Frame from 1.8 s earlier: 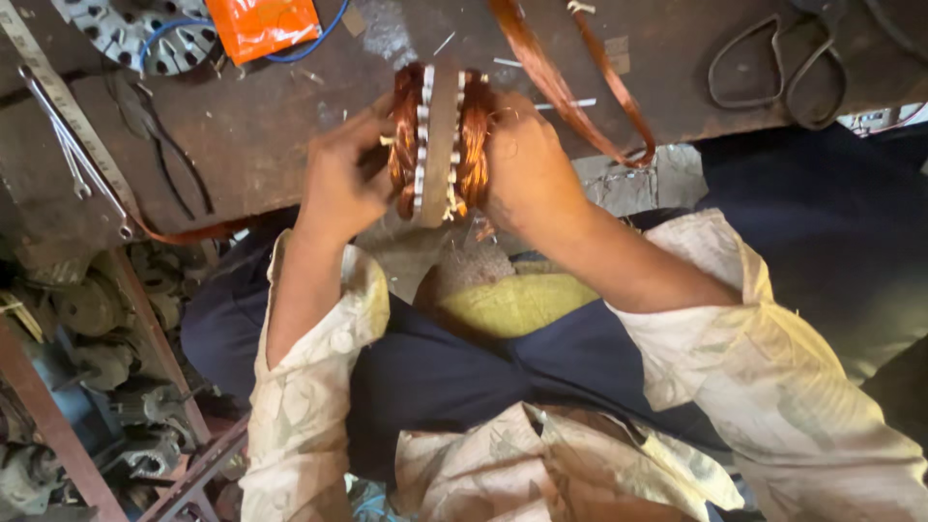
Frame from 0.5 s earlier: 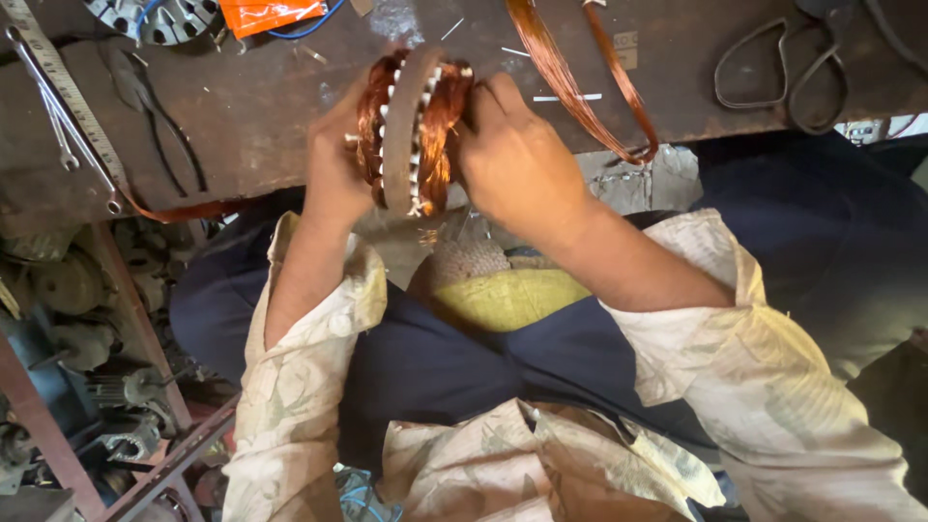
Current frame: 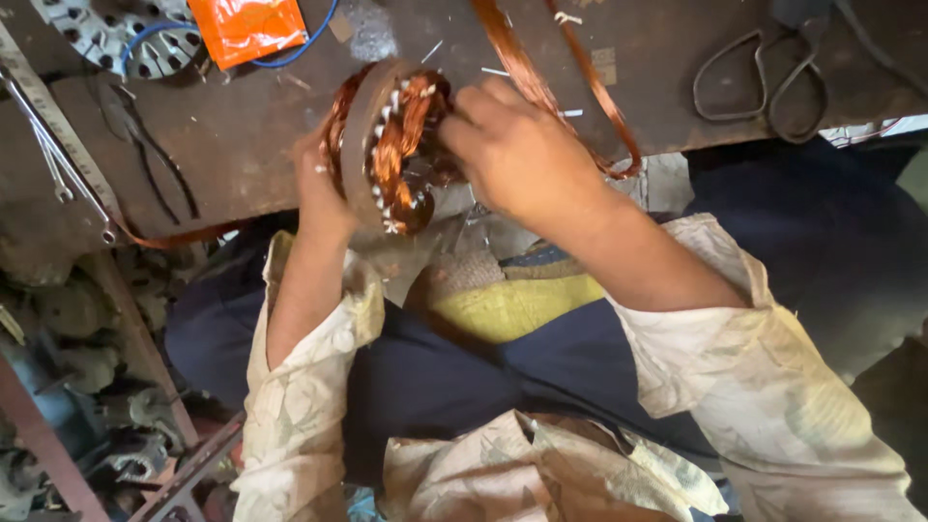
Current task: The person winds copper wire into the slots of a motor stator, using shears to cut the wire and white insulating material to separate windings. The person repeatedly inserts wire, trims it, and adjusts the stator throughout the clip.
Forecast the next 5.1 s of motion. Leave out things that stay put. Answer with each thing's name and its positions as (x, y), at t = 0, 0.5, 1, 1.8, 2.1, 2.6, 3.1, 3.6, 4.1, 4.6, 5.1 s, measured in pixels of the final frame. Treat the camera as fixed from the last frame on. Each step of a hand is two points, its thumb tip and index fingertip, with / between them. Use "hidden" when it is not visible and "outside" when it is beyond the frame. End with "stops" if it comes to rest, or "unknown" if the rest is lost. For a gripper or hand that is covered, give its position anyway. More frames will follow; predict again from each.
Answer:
copper-wound motor stator: (384, 145) (396, 146) (398, 145) (402, 144) (402, 143) (394, 144) (393, 140) (382, 152) (365, 166) stops
small brown insulation paper piece: (603, 65) (603, 65) (603, 65) (603, 65) (603, 65) (603, 65) (603, 65) (603, 65) (603, 65) (586, 77) (544, 132)
left hand: (379, 141)/(371, 94) (395, 146)/(392, 87) (382, 108)/(385, 93) (387, 103)/(376, 108) (399, 114)/(377, 90) (389, 112)/(398, 85) (403, 120)/(401, 79) (403, 122)/(405, 93) (312, 92)/(299, 56) (296, 78)/(286, 57) (361, 187)/(290, 166)
right hand: (470, 162)/(460, 146) (470, 171)/(465, 154) (469, 154)/(462, 130) (461, 149)/(491, 108) (459, 134)/(470, 98) (464, 147)/(460, 100) (447, 143)/(455, 92) (528, 105)/(517, 40) (742, 36)/(754, 1) (616, 90)/(595, 35) (575, 113)/(599, 80)

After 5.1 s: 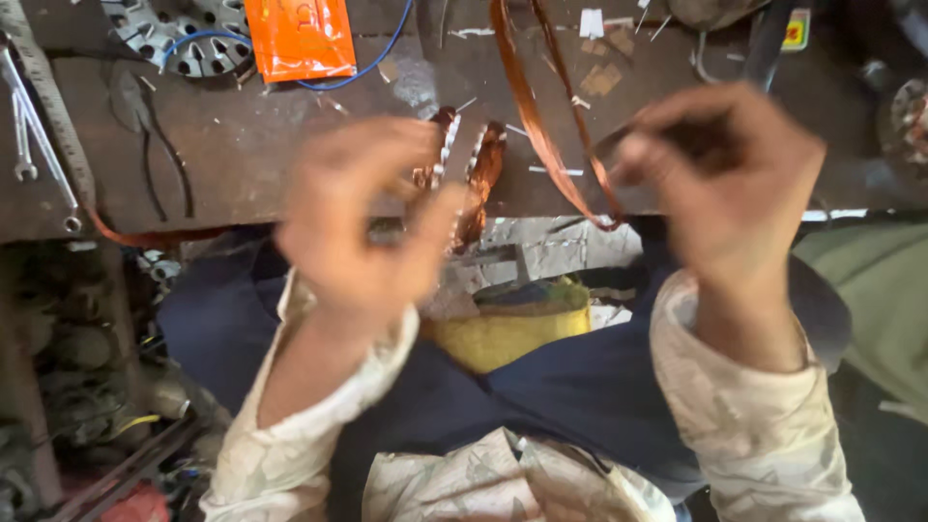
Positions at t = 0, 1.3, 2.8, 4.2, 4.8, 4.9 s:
large metal shears: (763, 61) (656, 217) (627, 212) (672, 63) (700, 78) (700, 78)
small brown insulation paper piece: (610, 146) (618, 100) (601, 106) (520, 98) (539, 123) (536, 133)
left hand: (456, 175)/(409, 146) (615, 126)/(603, 61) (593, 117)/(588, 73) (499, 107)/outside (531, 143)/(529, 70) (535, 149)/(534, 94)
right hand: (629, 135)/(652, 111) (667, 242)/(608, 219) (582, 310)/(588, 225) (645, 118)/(692, 38) (560, 143)/(578, 102) (559, 147)/(578, 108)

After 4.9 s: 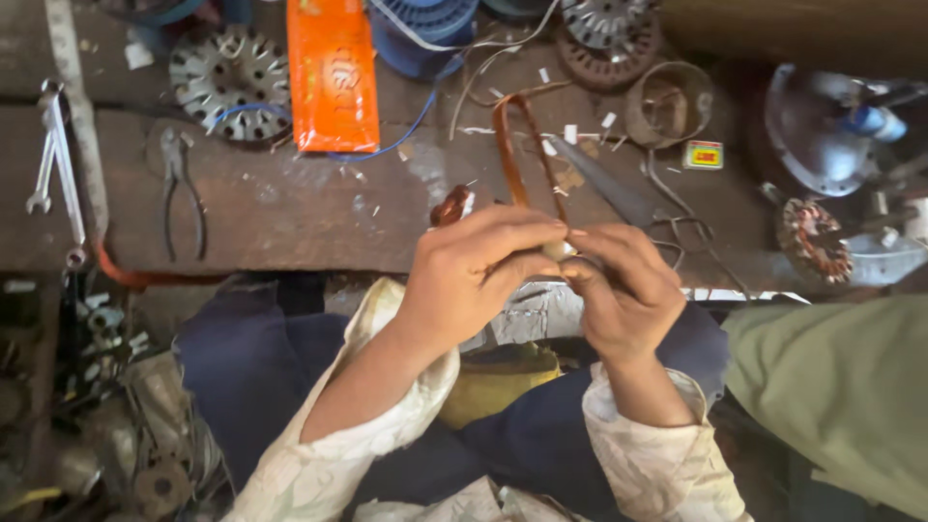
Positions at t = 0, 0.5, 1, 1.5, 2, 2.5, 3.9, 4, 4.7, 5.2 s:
copper-wound motor stator: (455, 207) (455, 207) (455, 207) (528, 233) (516, 232) (510, 227) (509, 222) (507, 228) (522, 229) (517, 228)
small brown insulation paper piece: (557, 249) (563, 258) (546, 267) hidden hidden hidden hidden hidden hidden hidden
left hand: (552, 259)/(558, 225) (549, 267)/(553, 247) (495, 247)/(468, 171) (487, 247)/(464, 179) (484, 245)/(459, 180) (480, 241)/(453, 179) (476, 239)/(453, 176) (477, 241)/(454, 172) (484, 249)/(463, 178) (483, 250)/(466, 181)
right hand: (562, 257)/(578, 231) (562, 265)/(577, 255) (552, 273)/(552, 265) (496, 272)/(495, 258) (492, 269)/(498, 243) (495, 270)/(499, 239) (480, 272)/(486, 234) (484, 269)/(486, 237) (506, 272)/(502, 253) (498, 267)/(501, 259)

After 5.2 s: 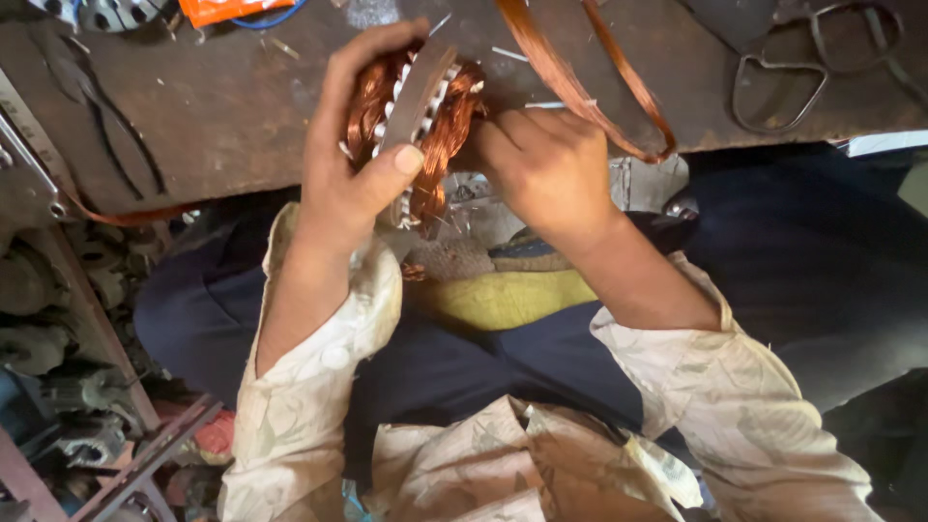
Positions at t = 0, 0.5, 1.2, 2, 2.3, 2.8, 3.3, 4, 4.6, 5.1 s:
copper-wound motor stator: (413, 128) (395, 134) (406, 124) (521, 96) (528, 108) (549, 106) (537, 81) (490, 104) (593, 67) (551, 86)
left hand: (416, 157)/(397, 40) (378, 153)/(383, 35) (396, 150)/(388, 45) (400, 137)/(385, 35) (477, 189)/(381, 60) (458, 150)/(402, 70) (478, 124)/(406, 20) (479, 115)/(447, 24) (499, 90)/(480, 39) (480, 85)/(469, 62)
right hand: (494, 155)/(494, 144) (487, 178)/(455, 133) (477, 175)/(456, 141) (682, 28)/(567, 10) (738, 46)/(565, 17) (772, 36)/outside (707, 72)/(609, 31) (573, 126)/(565, 123) (846, 9)/(668, 42) (668, 69)/(578, 99)

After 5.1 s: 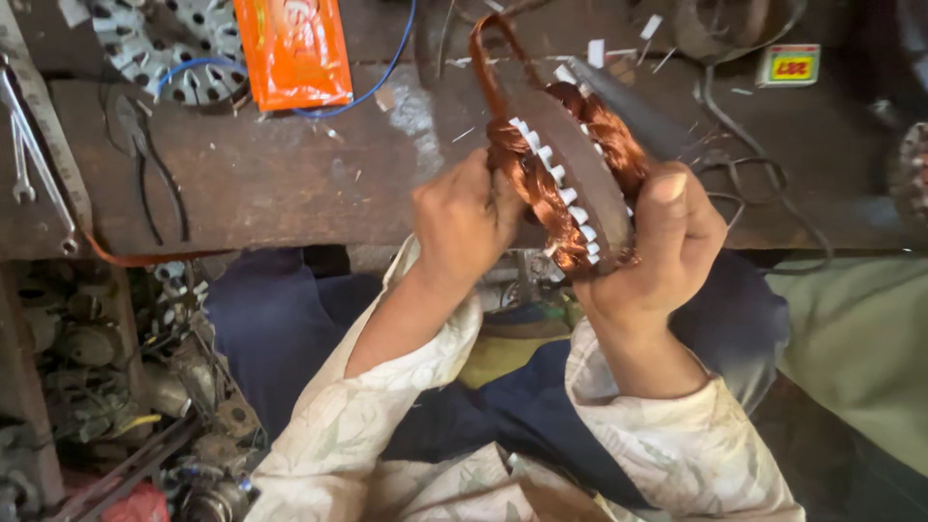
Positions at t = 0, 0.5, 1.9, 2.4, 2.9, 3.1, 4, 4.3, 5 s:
copper-wound motor stator: (573, 177) (552, 175) (486, 167) (487, 167) (471, 167) (467, 165) (493, 158) (505, 167) (486, 219)
left hand: (504, 167)/(497, 149) (476, 151)/(488, 111) (483, 168)/(467, 92) (450, 168)/(458, 97) (434, 159)/(447, 100) (429, 164)/(440, 97) (415, 162)/(467, 125) (405, 194)/(453, 97) (487, 174)/(498, 129)
right hand: (678, 180)/(601, 189) (656, 181)/(602, 202) (531, 139)/(543, 127) (535, 127)/(532, 110) (503, 149)/(518, 90) (513, 135)/(516, 102) (478, 264)/(506, 195) (483, 266)/(517, 196) (462, 338)/(498, 271)

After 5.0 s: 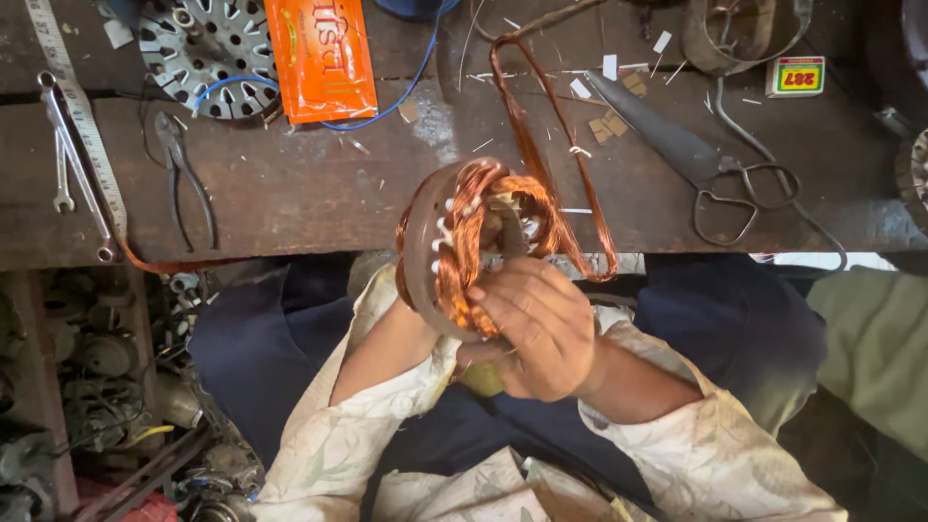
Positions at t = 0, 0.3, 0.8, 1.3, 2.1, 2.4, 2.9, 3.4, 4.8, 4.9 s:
copper-wound motor stator: (476, 244) (482, 227) (473, 236) (555, 199) (556, 203) (507, 232) (446, 261) (430, 260) stops
left hand: (478, 202)/(491, 161) (473, 193)/(485, 160) (489, 202)/(508, 171) (517, 229)/(505, 174) (501, 222)/(488, 163) (499, 220)/(483, 180) (454, 219)/(445, 184) (435, 217)/(430, 180) (447, 213)/(437, 186) (454, 216)/(436, 186)
right hand: (450, 353)/(482, 290) (457, 338)/(496, 268) (451, 346)/(470, 277) (632, 228)/(591, 200) (650, 222)/(615, 207) (536, 272)/(547, 256) (449, 356)/(463, 303) (485, 322)/(491, 267) (455, 379)/(455, 336) (458, 381)/(456, 336)

